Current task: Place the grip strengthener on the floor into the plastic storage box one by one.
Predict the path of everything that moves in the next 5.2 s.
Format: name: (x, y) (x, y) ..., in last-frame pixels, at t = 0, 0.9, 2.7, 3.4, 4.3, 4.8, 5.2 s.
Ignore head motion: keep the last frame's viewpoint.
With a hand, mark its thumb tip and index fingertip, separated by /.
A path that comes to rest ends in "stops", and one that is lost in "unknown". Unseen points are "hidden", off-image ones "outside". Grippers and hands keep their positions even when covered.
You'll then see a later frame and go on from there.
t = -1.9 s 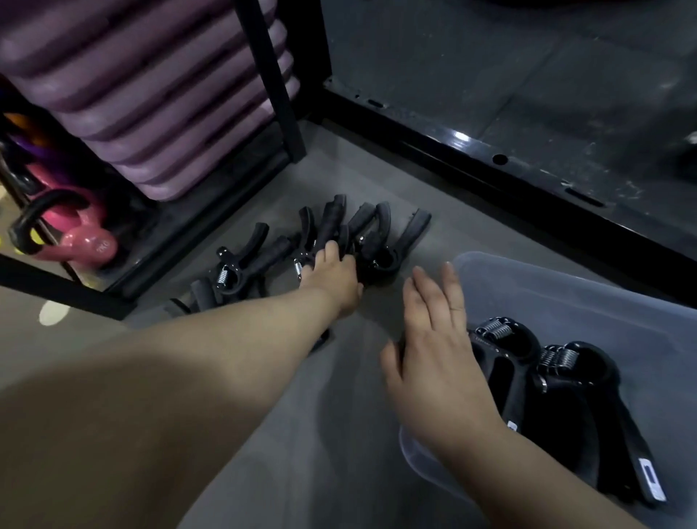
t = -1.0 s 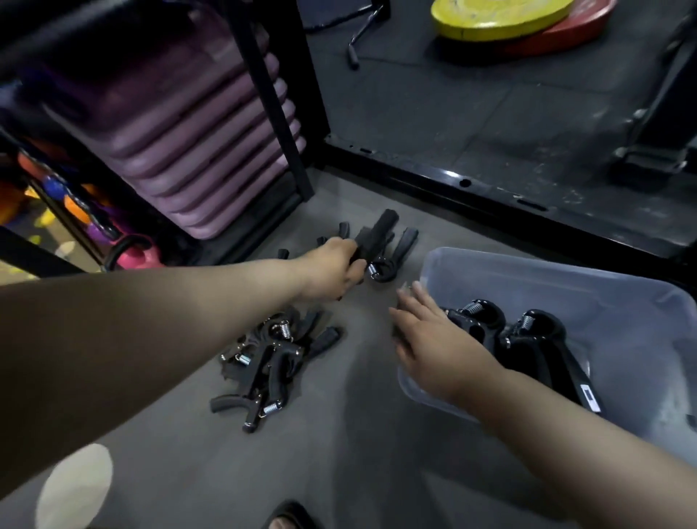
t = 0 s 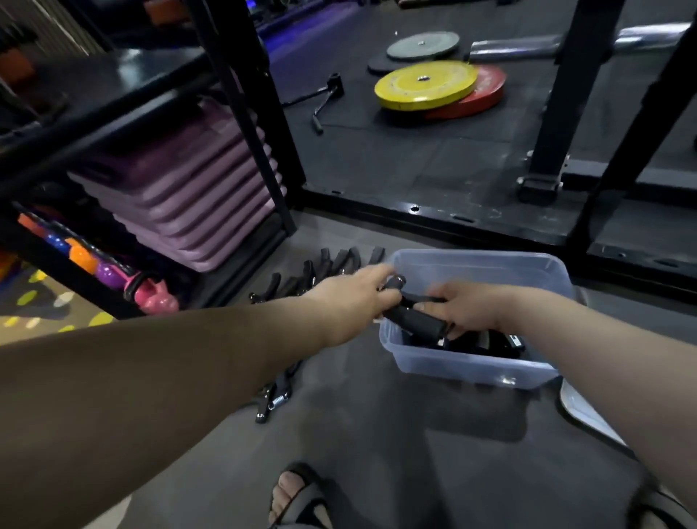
black grip strengthener: (408, 311) (431, 262) (424, 310) hidden (435, 305) stops
black grip strengthener: (279, 390) (279, 390) (279, 390) (279, 390) (279, 390) (272, 368) (315, 298)
left hand: (377, 307)/(402, 292) (400, 248)/(397, 258) (389, 314)/(397, 301) (370, 315)/(377, 293) (294, 354)/(270, 339) (296, 359)/(258, 342) (324, 282)/(331, 289)
right hand: (413, 305)/(421, 317) (419, 283)/(426, 278) (444, 318)/(460, 324) (393, 298)/(401, 290) (375, 305)/(380, 276) stops

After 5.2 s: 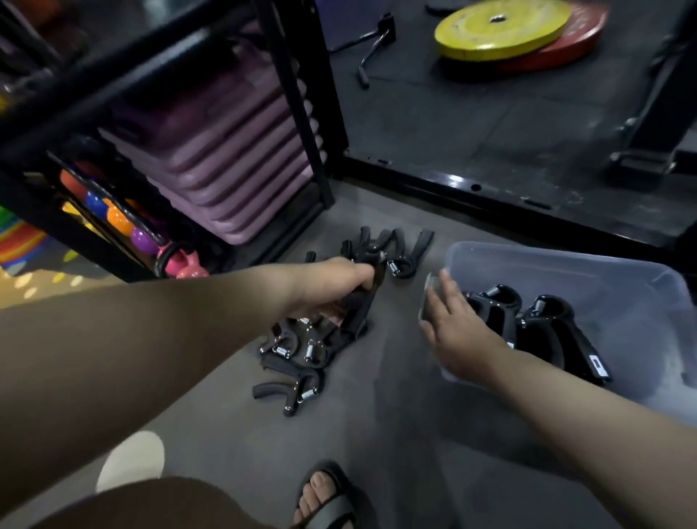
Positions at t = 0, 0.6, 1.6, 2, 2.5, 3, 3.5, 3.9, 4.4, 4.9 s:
black grip strengthener: (357, 305) (465, 303) (552, 321) (543, 327) (546, 326) (542, 323) (567, 334) stops
left hand: (369, 287)/(376, 295) (465, 299)/(474, 304) (466, 328)/(466, 298) (465, 336)/(465, 305) (465, 338)/(464, 306) (459, 339)/(460, 309) (393, 310)/(382, 299) (350, 285)/(346, 289) (361, 288)/(343, 272) (353, 289)/(338, 277)
right hand: (422, 318)/(431, 281) (474, 303)/(461, 300) (595, 335)/(598, 332) (574, 337)/(577, 328) (591, 347)/(577, 331) (586, 336)/(578, 325) (431, 296)/(428, 264) (423, 305)/(423, 275) stops

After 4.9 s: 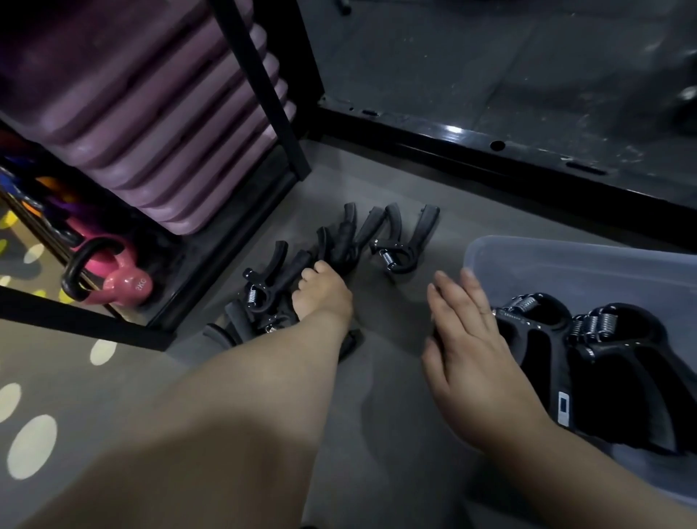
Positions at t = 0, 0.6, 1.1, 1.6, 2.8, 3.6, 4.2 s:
black grip strengthener: (330, 254) (359, 211) (521, 331) (592, 331) (518, 344) (545, 345) (545, 345)
left hand: (338, 289)/(318, 273) (336, 168)/(341, 176) (502, 239)/(489, 255) (557, 291)/(528, 261) (463, 350)/(471, 298) (419, 320)/(411, 286) (406, 283)/(405, 280)
right hand: (430, 338)/(431, 285) (438, 376)/(438, 333) (663, 415)/(671, 368) (650, 355)/(646, 328) (580, 381)/(573, 363) (454, 355)/(453, 302) (424, 346)/(435, 296)

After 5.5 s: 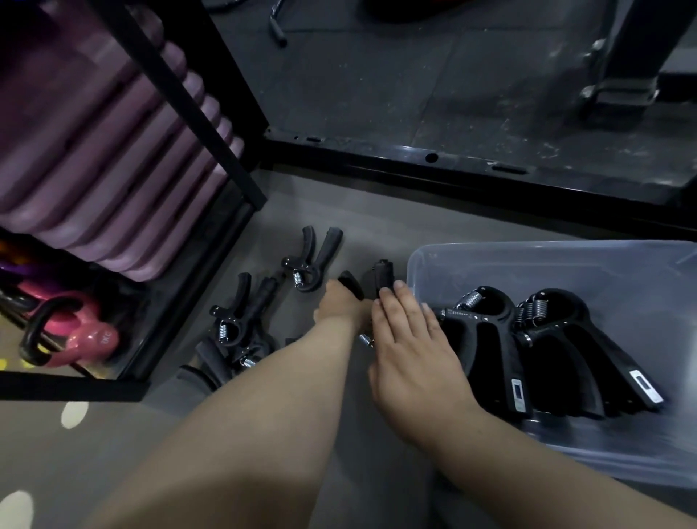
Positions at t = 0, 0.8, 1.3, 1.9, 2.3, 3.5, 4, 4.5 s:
black grip strengthener: (368, 292) (351, 268) (508, 372) (626, 326) (580, 337) (562, 337) (583, 344) (583, 344)
left hand: (373, 290)/(348, 297) (348, 279)/(319, 245) (514, 377)/(473, 329) (449, 383)/(451, 331) (437, 386)/(433, 326) (409, 404)/(415, 317) (348, 380)/(336, 362) (280, 379)/(268, 367)
right hand: (379, 361)/(383, 310) (405, 304)/(392, 310) (508, 434)/(487, 423) (690, 351)/(683, 335) (633, 350)/(620, 321) (602, 349)/(613, 322) (407, 353)/(402, 305) (386, 365)/(390, 305)

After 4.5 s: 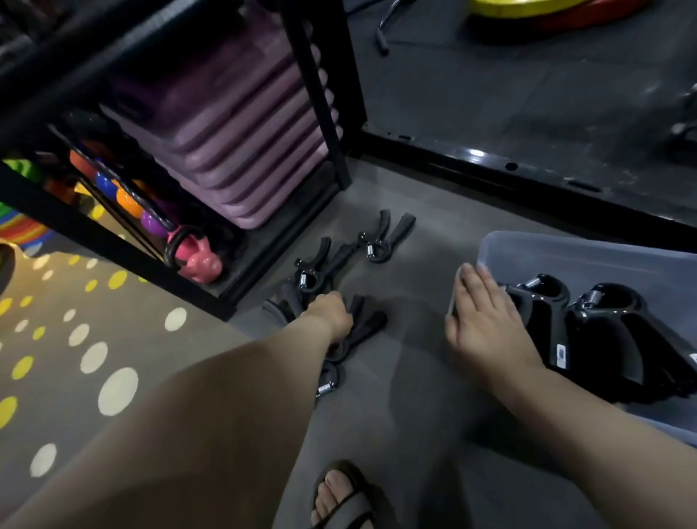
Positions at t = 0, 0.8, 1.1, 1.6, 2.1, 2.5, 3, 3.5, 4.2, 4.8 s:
black grip strengthener: (357, 327) (366, 318) (374, 309) (416, 241) (625, 302) outside outside (685, 321) (622, 328) (611, 316)
left hand: (352, 317)/(340, 309) (366, 337)/(346, 314) (382, 326)/(352, 304) (426, 212)/(413, 236) (620, 336)/(604, 278) (680, 370)/outside (580, 320)/(582, 291) (531, 321)/(532, 298) (520, 318)/(520, 293) (505, 323)/(507, 292)
right hand: (452, 311)/(461, 269) (455, 314)/(464, 274) (456, 314)/(463, 275) (457, 330)/(453, 300) outside/(667, 265) outside outside outside outside/(674, 348) (649, 328)/(647, 344)

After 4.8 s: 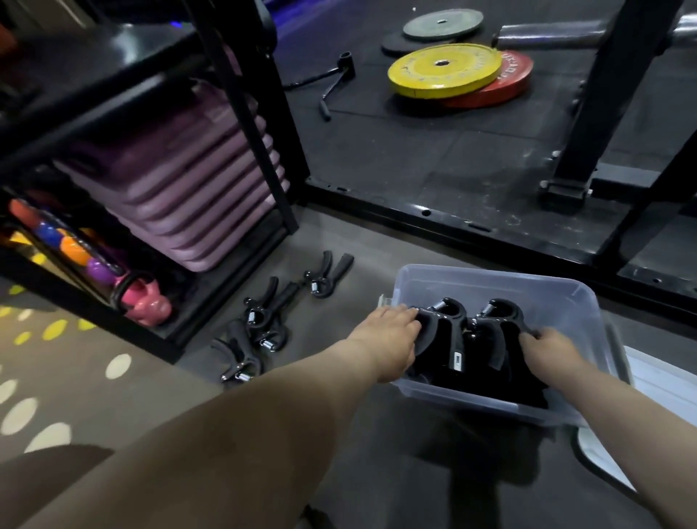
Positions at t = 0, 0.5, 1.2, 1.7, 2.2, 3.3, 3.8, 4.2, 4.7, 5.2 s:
black grip strengthener: hidden hidden (260, 416) (252, 407) (291, 379) (331, 347) (358, 299) (404, 314) (464, 334) (448, 319)
left hand: (415, 340)/(418, 315) (388, 356)/(396, 323) (258, 375)/(249, 374) (282, 427)/(267, 398) (272, 383)/(278, 370) (316, 347)/(316, 368) (317, 298)/(335, 309) unknown
right hand: (523, 336)/(526, 350) (408, 327)/(414, 304) (382, 338)/(383, 308) (383, 339)/(383, 308) (382, 339)/(383, 309) (376, 341)/(381, 310) (395, 389)/(391, 342) (469, 315)/(438, 348) (483, 340)/(485, 356) (468, 341)/(462, 348)

